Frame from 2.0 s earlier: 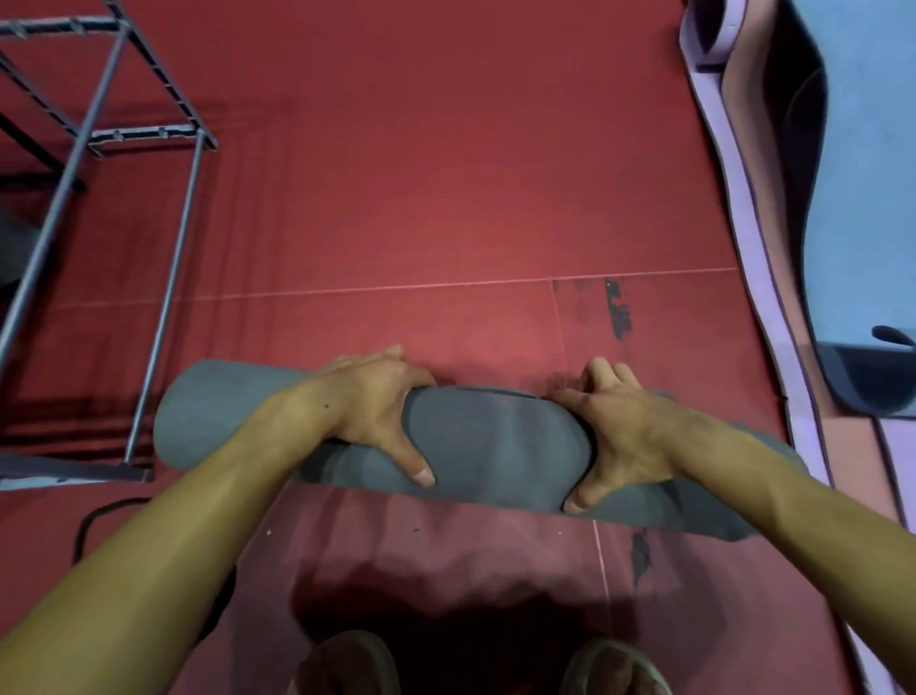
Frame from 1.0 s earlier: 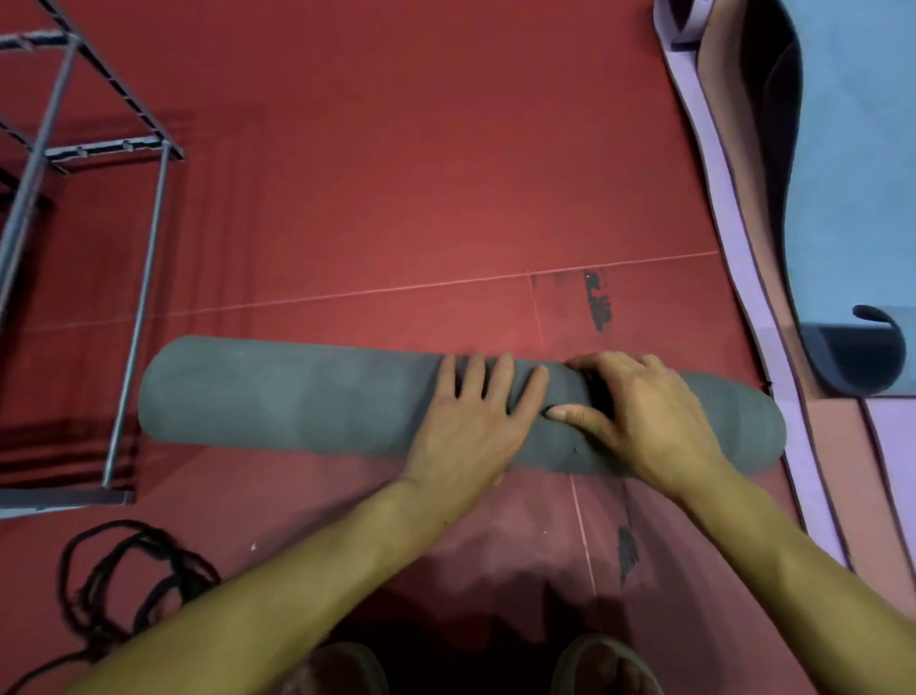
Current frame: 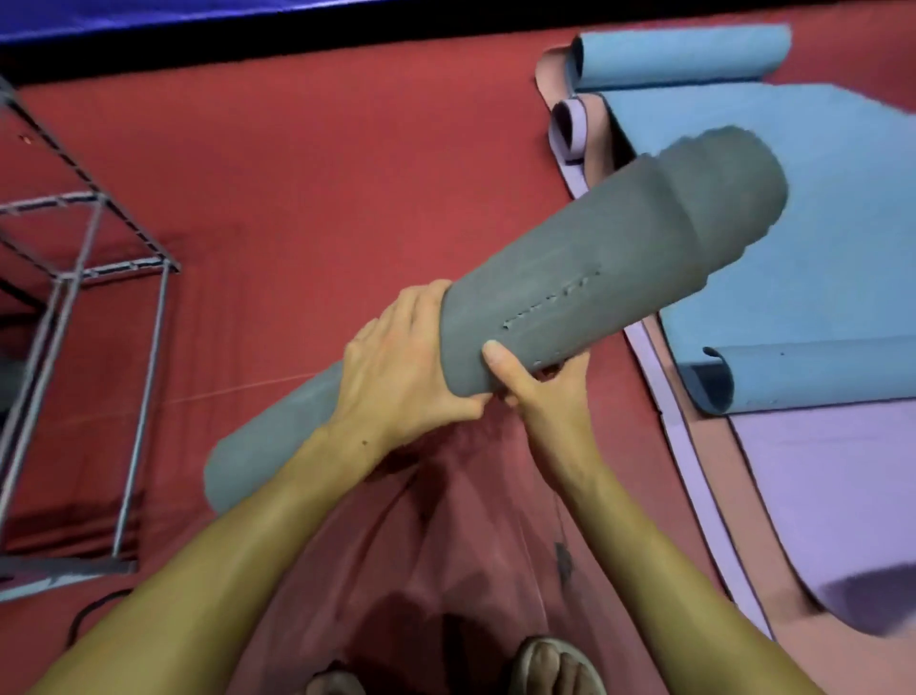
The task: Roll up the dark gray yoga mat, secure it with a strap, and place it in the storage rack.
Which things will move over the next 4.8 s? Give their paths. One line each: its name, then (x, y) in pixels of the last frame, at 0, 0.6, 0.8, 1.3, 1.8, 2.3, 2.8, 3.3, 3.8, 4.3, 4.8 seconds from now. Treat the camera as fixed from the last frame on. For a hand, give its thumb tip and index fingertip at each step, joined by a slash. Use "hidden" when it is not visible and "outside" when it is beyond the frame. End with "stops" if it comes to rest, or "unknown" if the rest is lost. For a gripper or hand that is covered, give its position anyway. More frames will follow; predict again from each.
dark gray yoga mat: (494, 322) (414, 371) (370, 408) (332, 379) (336, 406) (279, 447) outside outside outside outside outside
right hand: (483, 356)/(537, 326) (306, 389)/(466, 160) (185, 431)/(458, 4) unknown

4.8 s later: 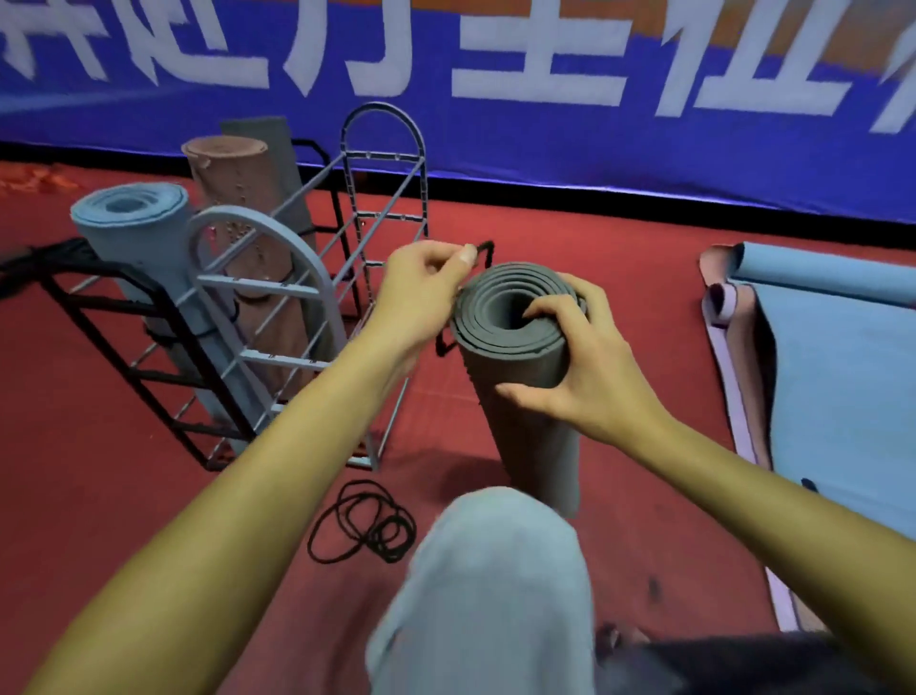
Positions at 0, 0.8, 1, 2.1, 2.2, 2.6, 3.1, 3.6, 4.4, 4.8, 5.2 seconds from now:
dark gray yoga mat: (524, 394) (618, 392) (621, 398) (608, 388) stops
black elastic strap: (465, 287) (664, 292) (665, 293) (659, 299) (666, 303) (653, 321) (640, 327) (627, 343) (630, 375) (594, 407) (596, 423)
left hand: (474, 251)/(479, 274) (673, 315)/(672, 313) (678, 333)/(680, 330) (631, 316)/(627, 316) (642, 319)/(636, 315) (633, 271)/(628, 293) (601, 241)/(598, 230) (590, 258)/(589, 255) (562, 337)/(562, 343) (523, 378)/(525, 384) (537, 397)/(547, 383)
right hand: (505, 391)/(529, 316) (660, 365)/(686, 286) (667, 382)/(702, 311) (671, 328)/(703, 303) (674, 328)/(709, 313) (720, 303)/(714, 320) (713, 299)/(716, 314) (712, 297)/(701, 290) (675, 361)/(683, 371) (636, 399)/(639, 405) (636, 412)/(640, 394)

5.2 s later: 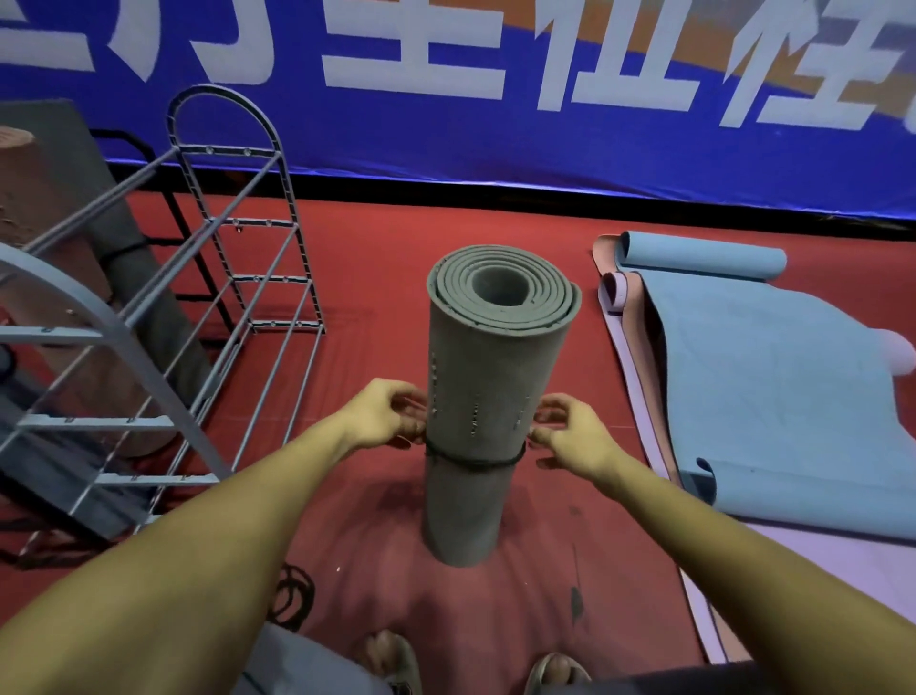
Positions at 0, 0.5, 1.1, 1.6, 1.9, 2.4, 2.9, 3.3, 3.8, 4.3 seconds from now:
dark gray yoga mat: (482, 413) (477, 393) (178, 287) hidden hidden hidden hidden hidden outside outside
rolled, strapped light blue mat: (57, 459) (57, 459) (57, 459) (57, 459) outside outside outside outside hidden hidden
left hand: (419, 428)/(429, 410) (483, 421)/(465, 330) (253, 364)/(163, 254) outside outside outside outside outside outside outside
right hand: (526, 430)/(528, 409) (473, 363)/(547, 246) (83, 300)/outside unknown

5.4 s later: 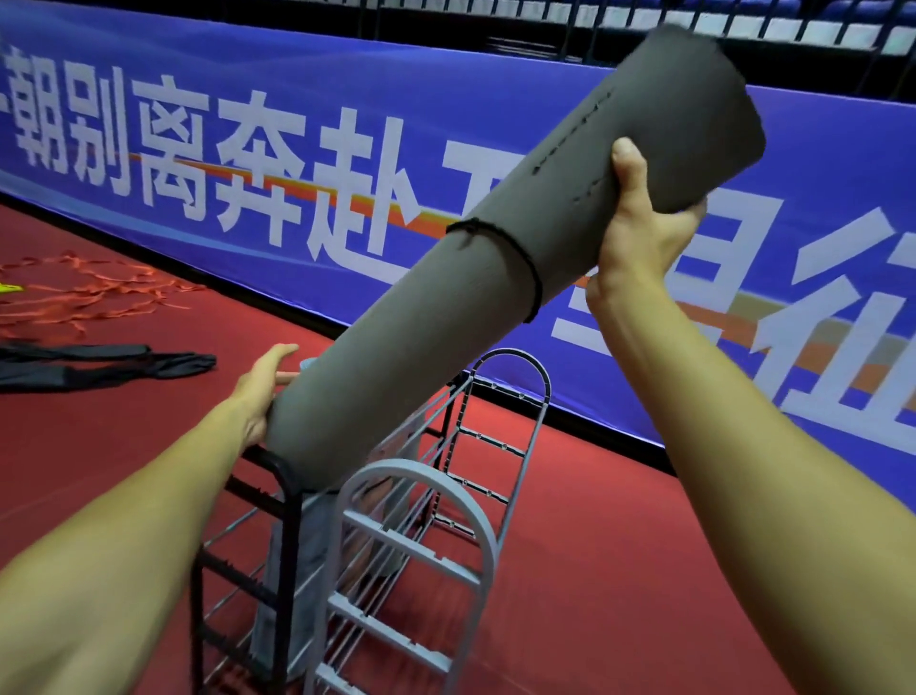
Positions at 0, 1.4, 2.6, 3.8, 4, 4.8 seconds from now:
dark gray yoga mat: (501, 265) (446, 264) (345, 304) (298, 359) (308, 388) (302, 444)
left hand: (302, 351)/(310, 372) (275, 468)/(279, 425) (308, 465)/(274, 383) (304, 431)/(262, 407) (311, 458)/(278, 437) (345, 349)/(313, 260)
right hand: (610, 142)/(666, 169) (497, 143)/(608, 141) (339, 158)/(435, 141) (265, 257)/(377, 205) (286, 293)/(387, 241) (329, 323)/(349, 265)

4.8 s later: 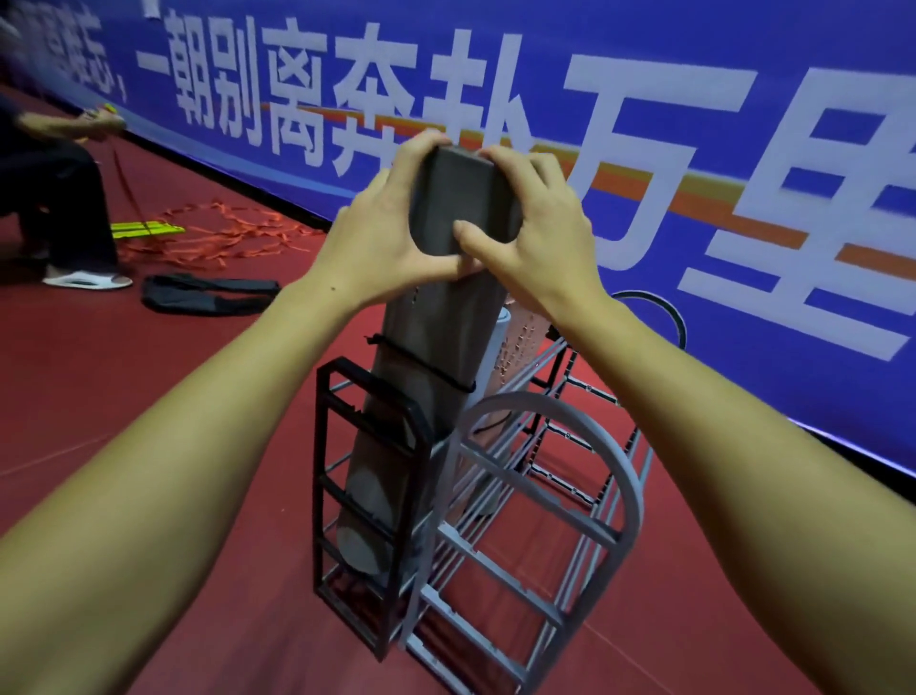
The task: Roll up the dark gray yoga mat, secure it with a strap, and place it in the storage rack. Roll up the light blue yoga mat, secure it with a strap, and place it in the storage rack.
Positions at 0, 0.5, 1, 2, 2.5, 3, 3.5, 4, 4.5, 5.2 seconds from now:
dark gray yoga mat: (426, 358) (432, 383) (421, 362) (421, 357) (407, 380) (392, 425) (400, 447) (398, 455) (398, 455) hidden
left hand: (478, 254)/(446, 145) (460, 298)/(422, 203) (376, 571)/(359, 535) (361, 562)/(362, 569) (350, 575)/(348, 577) (368, 572)/(365, 593) (364, 583)/(366, 580) (432, 536)/(428, 528) outside outside
right hand: (460, 222)/(485, 152) (470, 259)/(492, 194) (464, 265)/(491, 199) (427, 257)/(471, 192) (403, 292)/(443, 224) (403, 333)/(428, 309) (431, 375)/(430, 353) (493, 434)/(487, 370) outside/(744, 694) outside

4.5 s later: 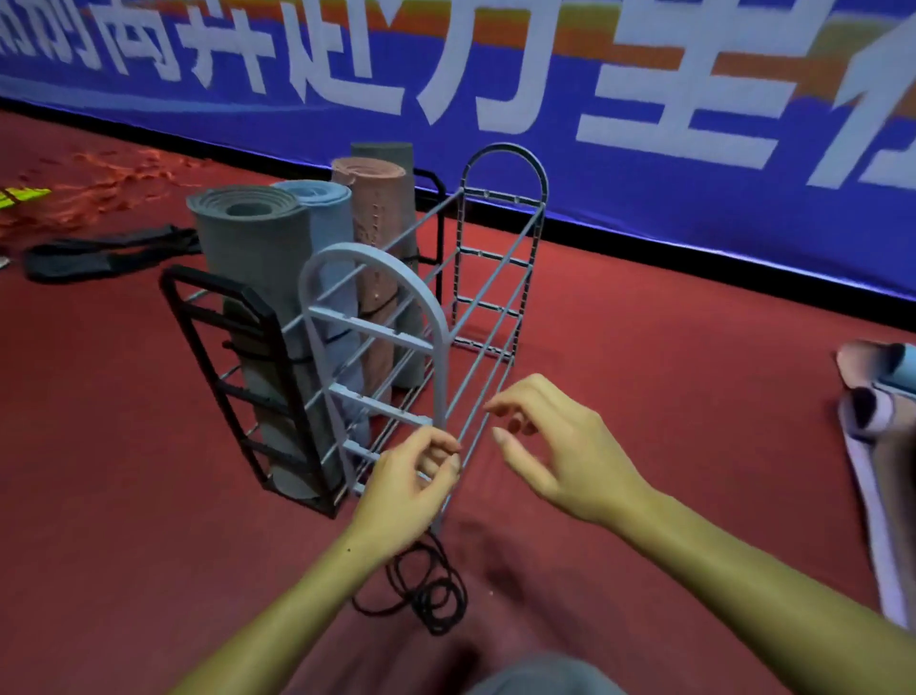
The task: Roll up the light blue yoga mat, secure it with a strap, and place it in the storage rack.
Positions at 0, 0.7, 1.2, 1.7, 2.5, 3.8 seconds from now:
light blue yoga mat with curled ends: (902, 368) (902, 368) (902, 368) outside outside (705, 502)
left hand: (454, 463)/(456, 458) (861, 549)/(865, 555) outside outside (790, 495)/(791, 498) (595, 436)/(569, 427)
right hand: (501, 428)/(494, 409) outside outside outside outside/(841, 678) (744, 525)/(756, 496)

